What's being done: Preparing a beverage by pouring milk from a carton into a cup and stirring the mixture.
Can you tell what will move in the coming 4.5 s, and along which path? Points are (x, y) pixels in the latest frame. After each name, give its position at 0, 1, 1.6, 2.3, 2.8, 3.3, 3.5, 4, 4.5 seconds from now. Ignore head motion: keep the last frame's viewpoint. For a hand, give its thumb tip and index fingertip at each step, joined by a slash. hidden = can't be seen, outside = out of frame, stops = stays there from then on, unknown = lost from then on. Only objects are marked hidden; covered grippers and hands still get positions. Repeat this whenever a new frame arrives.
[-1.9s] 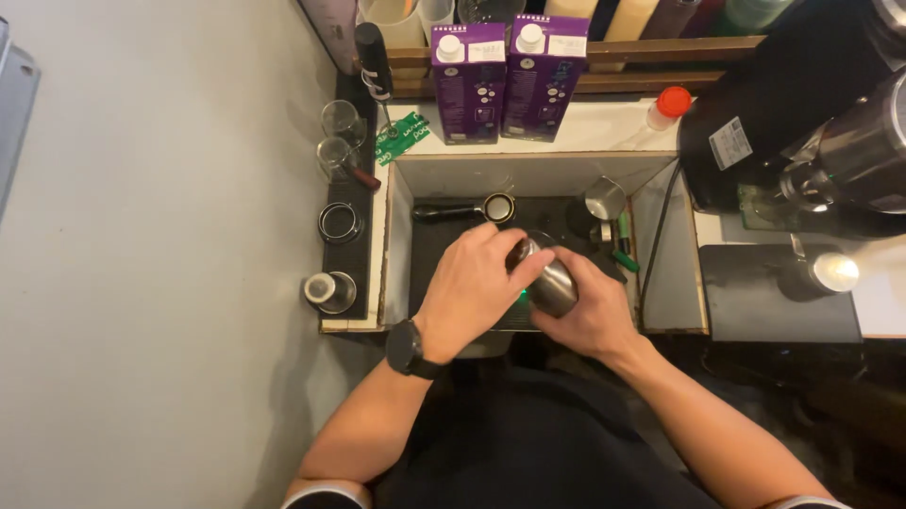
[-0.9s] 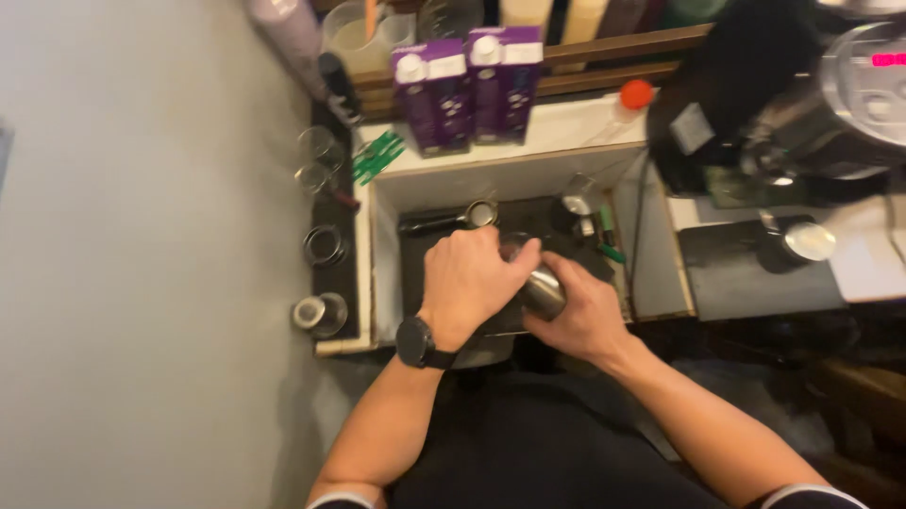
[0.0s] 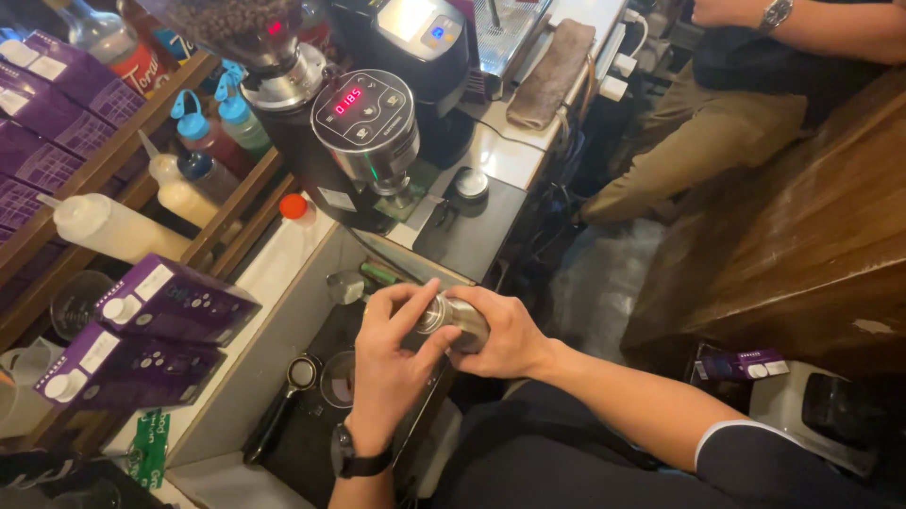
stainless steel bottle: (460, 324) outside outside outside outside stops
steel bottle cap: (430, 314) outside outside outside outside stops
clear plastic cup with chocolate mixture: (341, 379) (341, 379) (341, 379) (341, 379) (341, 379) (345, 389) (338, 412) (356, 437) (397, 429)
long metal bar spoon: hidden hidden hidden outside (326, 290) (338, 380) (335, 395) (342, 461) (366, 444)
left hand: (453, 328)/(435, 283) outside outside outside (277, 451)/(232, 453) (371, 373)/(324, 381) (368, 397)/(305, 409) (392, 419)/(336, 429) (422, 422)/(376, 424)
right hand: (454, 348)/(448, 293) (393, 502)/(343, 497) outside outside (333, 240)/(344, 253) (337, 377)/(345, 378) (332, 392)/(337, 395) (351, 458)/(358, 463) (371, 444)/(369, 443)

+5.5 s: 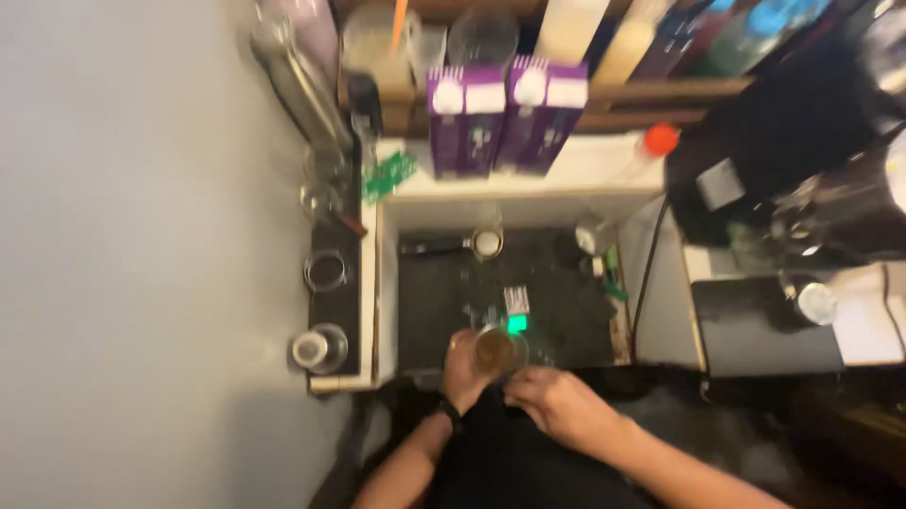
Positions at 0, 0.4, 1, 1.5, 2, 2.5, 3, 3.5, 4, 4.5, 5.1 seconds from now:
long metal bar spoon: (507, 382) (523, 375) (521, 357) (520, 343) (522, 342) (524, 342) (525, 342) (519, 340) (512, 339) (506, 338) (515, 348)
right hand: (508, 404)/(508, 399) (536, 383)/(533, 386) (530, 380)/(510, 382) (532, 356)/(525, 363) (512, 362)/(497, 364) (526, 385)/(526, 382) (530, 353)/(543, 360) (527, 377)/(507, 378) (532, 372)/(532, 375) (516, 348)/(515, 350) (531, 362)/(524, 363)

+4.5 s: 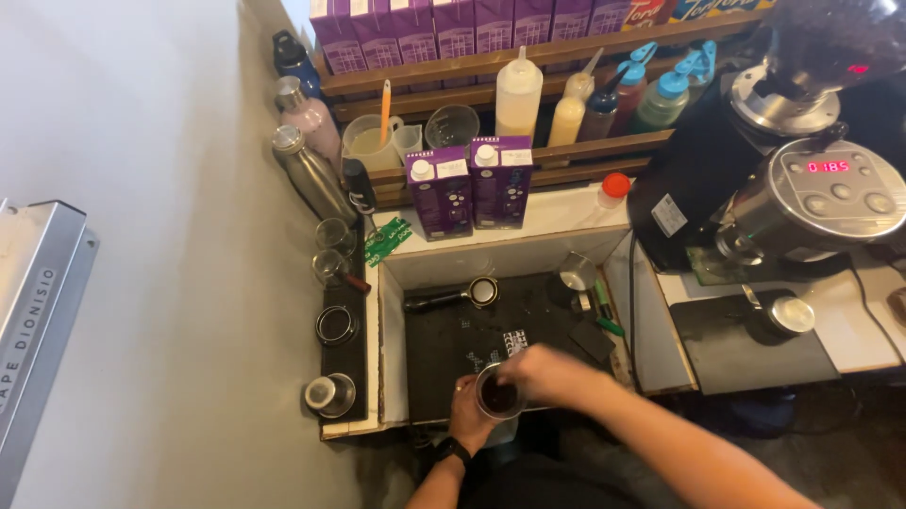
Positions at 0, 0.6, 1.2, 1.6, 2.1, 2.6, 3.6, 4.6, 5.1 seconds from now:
long metal bar spoon: (500, 378) (510, 388) (509, 391) (509, 393) (500, 383) hidden hidden hidden (505, 386)
right hand: (510, 386)/(509, 388) (526, 399)/(520, 402) (520, 420)/(516, 416) (533, 406)/(522, 413) (526, 384)/(503, 385) (527, 413)/(522, 413) (520, 414)/(510, 416) (502, 423)/(507, 415) (510, 391)/(515, 390)

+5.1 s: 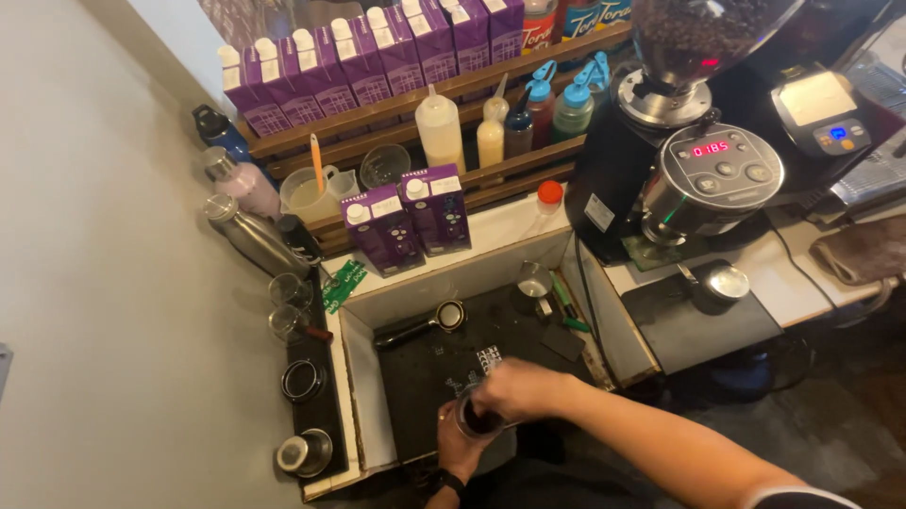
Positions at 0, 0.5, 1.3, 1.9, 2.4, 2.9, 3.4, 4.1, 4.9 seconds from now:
long metal bar spoon: (478, 406) hidden hidden hidden hidden hidden (500, 395) (486, 393) (522, 426)
right hand: (484, 410)/(489, 408) (485, 443)/(489, 435) (502, 447)/(495, 443) (490, 422)/(474, 421) (488, 431)/(501, 424) (516, 421)/(514, 418) (520, 393)/(503, 399) (503, 411)/(501, 416) (548, 434)/(524, 435)

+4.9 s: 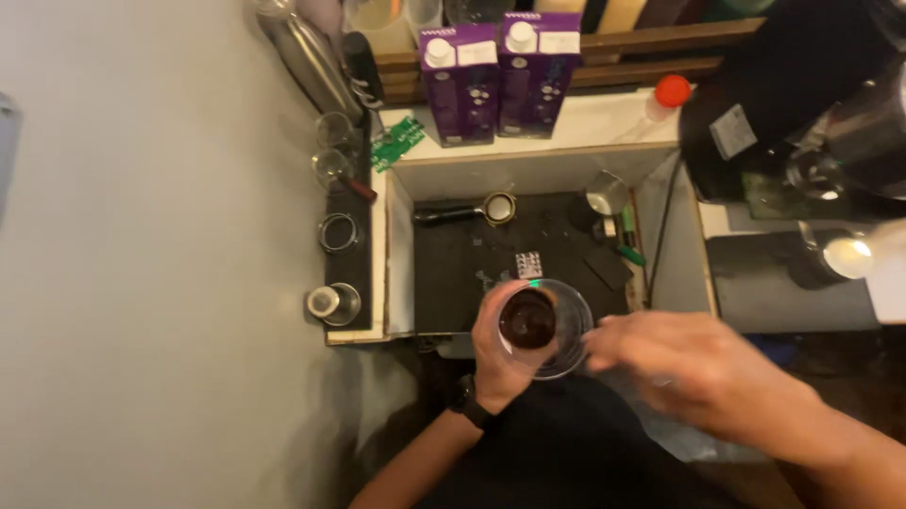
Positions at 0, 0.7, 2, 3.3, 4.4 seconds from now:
stainless steel bottle: (307, 64) (307, 64) (307, 64) hidden (529, 333)
steel bottle cap: (273, 6) (273, 6) (273, 6) hidden (499, 309)
clear plastic cup with chocolate mixture: (541, 328) (542, 323) (485, 303) (472, 294) (472, 294)
long metal bar spoon: (587, 351) (575, 379) (446, 264) hidden (439, 258)
left hand: (560, 330)/(526, 286) (561, 330)/(523, 288) (506, 316)/(469, 292) (434, 313)/(430, 299) (510, 298)/(490, 309)
right hand: (618, 369)/(586, 361) (608, 394)/(585, 385) (432, 234)/(446, 209) (497, 68)/(484, 12) (516, 359)/(520, 310)

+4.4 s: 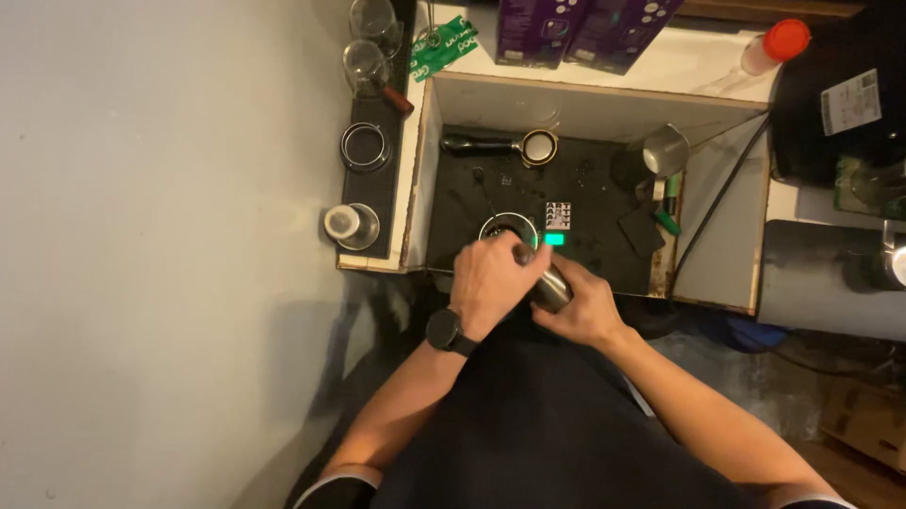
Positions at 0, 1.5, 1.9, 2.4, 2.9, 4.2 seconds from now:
stainless steel bottle: (549, 284) (553, 275) (551, 275) (546, 269) (531, 281) outside
steel bottle cap: (521, 254) (481, 226) (484, 229) (513, 243) (512, 277) outside
left hand: (549, 249)/(520, 255) (492, 236)/(481, 209) (494, 240)/(484, 211) (545, 245)/(517, 230) (567, 329)/(555, 308) outside
right hand: (532, 309)/(547, 261) (547, 308)/(555, 256) (547, 309)/(554, 256) (531, 288)/(543, 234) (526, 317)/(513, 257) (507, 293)/(504, 201)

